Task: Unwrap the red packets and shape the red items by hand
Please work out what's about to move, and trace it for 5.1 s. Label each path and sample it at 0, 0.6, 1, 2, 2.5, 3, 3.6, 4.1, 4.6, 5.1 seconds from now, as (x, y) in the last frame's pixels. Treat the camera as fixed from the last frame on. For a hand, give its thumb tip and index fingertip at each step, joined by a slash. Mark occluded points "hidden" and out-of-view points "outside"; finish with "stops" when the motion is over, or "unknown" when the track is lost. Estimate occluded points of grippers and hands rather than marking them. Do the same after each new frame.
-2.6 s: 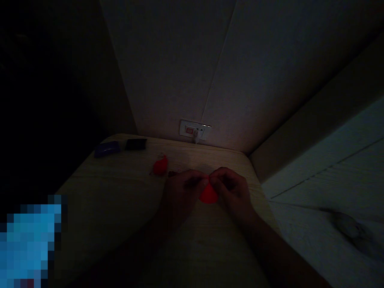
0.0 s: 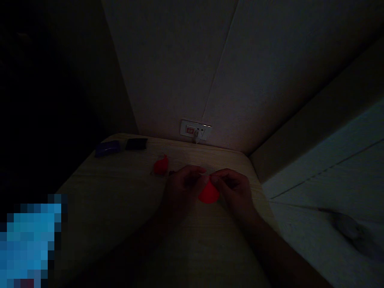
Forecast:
left hand: (207, 177)/(207, 174) (206, 175)/(208, 173) (205, 174)/(204, 169) (206, 174)/(206, 180) (205, 174)/(206, 176) (207, 178)/(207, 179) (208, 178)/(208, 182) (208, 178)/(209, 181) (200, 170)/(206, 180) (209, 179)/(210, 181)
right hand: (211, 177)/(211, 180) (210, 179)/(209, 174) (207, 180)/(207, 182) (217, 172)/(215, 175) (212, 176)/(211, 182) stops

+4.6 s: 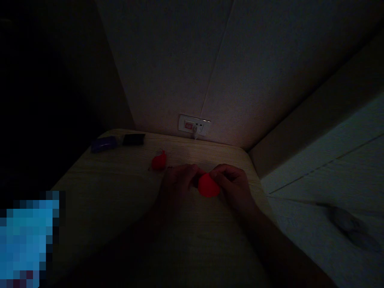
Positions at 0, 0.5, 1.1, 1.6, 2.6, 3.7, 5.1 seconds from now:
left hand: (198, 165)/(204, 176) (207, 175)/(208, 177) (206, 176)/(208, 176) (206, 177)/(207, 179) (209, 177)/(209, 173) (205, 173)/(208, 173) (207, 173)/(204, 164)
right hand: (209, 173)/(211, 177) (210, 172)/(210, 175) (215, 168)/(215, 170) (208, 174)/(208, 177) (211, 172)/(211, 175) (208, 177)/(207, 172) (210, 175)/(210, 167)

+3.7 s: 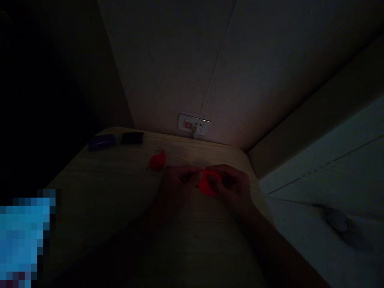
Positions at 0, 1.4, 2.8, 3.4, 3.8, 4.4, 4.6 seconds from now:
left hand: (204, 173)/(207, 173) (206, 172)/(203, 164) (206, 172)/(207, 173) (207, 172)/(207, 171) (205, 171)/(207, 170) (208, 176)/(201, 166) (209, 177)/(206, 172)
right hand: (207, 177)/(206, 172) (209, 175)/(209, 167) (208, 177)/(208, 165) (209, 175)/(209, 163) (207, 176)/(206, 167) (207, 177)/(207, 168) (210, 174)/(210, 165)

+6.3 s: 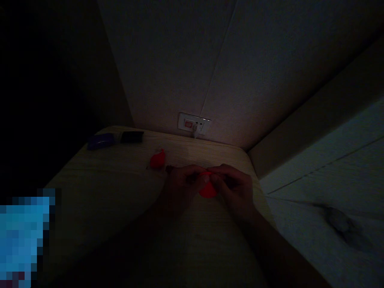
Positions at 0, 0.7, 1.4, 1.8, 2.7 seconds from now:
flattened red clay piece: (208, 184) (207, 184) (208, 170) (207, 172) (181, 183)
left hand: (210, 177)/(211, 179) (209, 177)/(202, 167) (205, 170)/(204, 172) (205, 170)/(205, 173) (168, 149)/(200, 152)
right hand: (210, 177)/(207, 173) (210, 177)/(206, 170) (210, 170)/(210, 170) (207, 173)/(206, 174) (190, 195)/(180, 184)

